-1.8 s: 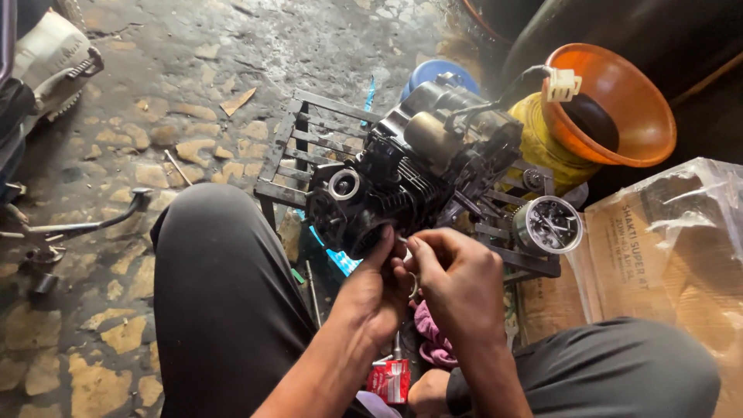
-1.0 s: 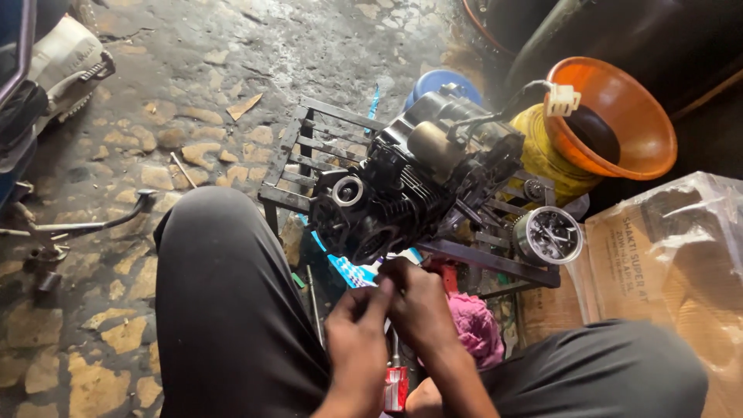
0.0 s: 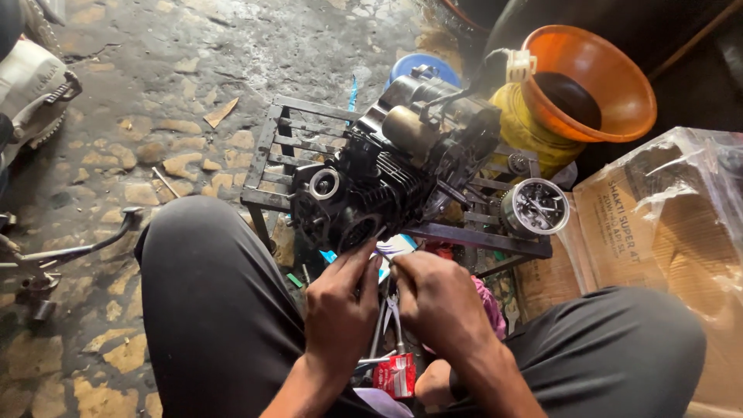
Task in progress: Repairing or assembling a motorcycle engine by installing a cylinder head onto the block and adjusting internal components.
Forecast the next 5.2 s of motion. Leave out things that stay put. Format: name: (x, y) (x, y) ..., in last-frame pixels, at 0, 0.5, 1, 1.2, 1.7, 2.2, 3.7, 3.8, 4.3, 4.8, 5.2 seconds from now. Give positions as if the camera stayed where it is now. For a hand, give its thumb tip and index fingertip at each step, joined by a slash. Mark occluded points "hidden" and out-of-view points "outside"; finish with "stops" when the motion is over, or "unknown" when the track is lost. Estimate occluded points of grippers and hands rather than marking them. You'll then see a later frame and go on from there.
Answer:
small metal spanner: (387, 257) (388, 246) (389, 242) (387, 242) hidden hidden (385, 235) (383, 235) (393, 248) (390, 257) (388, 263)
right hand: (395, 273)/(395, 271) (391, 247)/(396, 252) (393, 237)/(394, 240) (391, 234)/(394, 235) (369, 272)/(371, 263) (369, 271)/(368, 264) (385, 227)/(385, 229) (385, 219)/(386, 220) (394, 248)/(406, 248) (371, 272)/(371, 270) (393, 278)/(395, 276)

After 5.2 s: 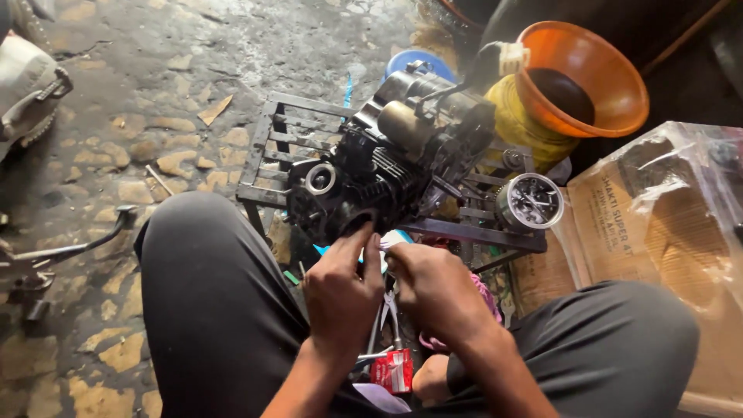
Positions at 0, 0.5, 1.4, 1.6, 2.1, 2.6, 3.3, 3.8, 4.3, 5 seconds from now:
small metal spanner: (384, 251) (393, 236) (386, 246) (384, 248) (390, 246) (388, 245) (385, 241) (386, 242) (387, 243) (385, 232)
right hand: (389, 265)/(390, 263) (400, 244)/(404, 246) (375, 278)/(374, 273) (399, 266)/(402, 263) (404, 262)/(404, 258) (402, 259)/(402, 259) (391, 244)/(402, 253) (375, 276)/(378, 274) (399, 257)/(400, 256) (388, 231)/(402, 237)

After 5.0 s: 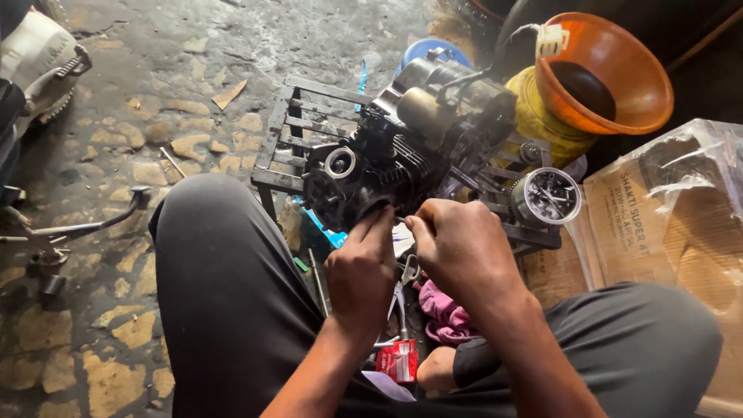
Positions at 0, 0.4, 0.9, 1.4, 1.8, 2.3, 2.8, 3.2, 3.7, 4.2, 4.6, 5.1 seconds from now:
small metal spanner: (404, 219) (403, 226) (402, 233) (399, 220) (403, 226) (402, 239) (402, 250) (408, 229) (405, 232) (394, 250) (379, 241) (375, 241)
left hand: (387, 226)/(389, 207) (378, 237)/(381, 221) (386, 235)/(385, 218) (385, 231)/(386, 214) (381, 231)/(382, 216) (382, 239)/(386, 221) (388, 234)/(386, 222) (389, 234)/(386, 219) (384, 232)/(383, 220) (395, 247)/(386, 228) (366, 190)/(300, 151) (360, 181)/(310, 157)
right hand: (408, 219)/(421, 226) (380, 262)/(378, 253) (417, 250)/(413, 246) (403, 222)/(408, 222) (410, 220)/(419, 232) (382, 263)/(378, 263) (407, 265)/(405, 263) (416, 234)/(417, 231) (415, 236)/(414, 249) (410, 266)/(393, 259) (378, 246)/(375, 259) (376, 234)/(362, 258)

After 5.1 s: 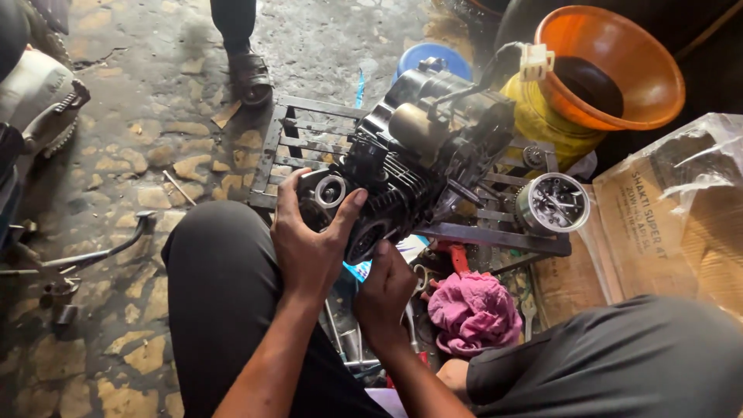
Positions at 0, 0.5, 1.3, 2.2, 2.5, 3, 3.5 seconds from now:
right hand: (382, 243)/(369, 268) (381, 254)/(381, 272) (385, 239)/(396, 260) (390, 242)/(391, 282) (400, 240)/(390, 280) (372, 286)/(379, 314) (338, 391)/(345, 383)

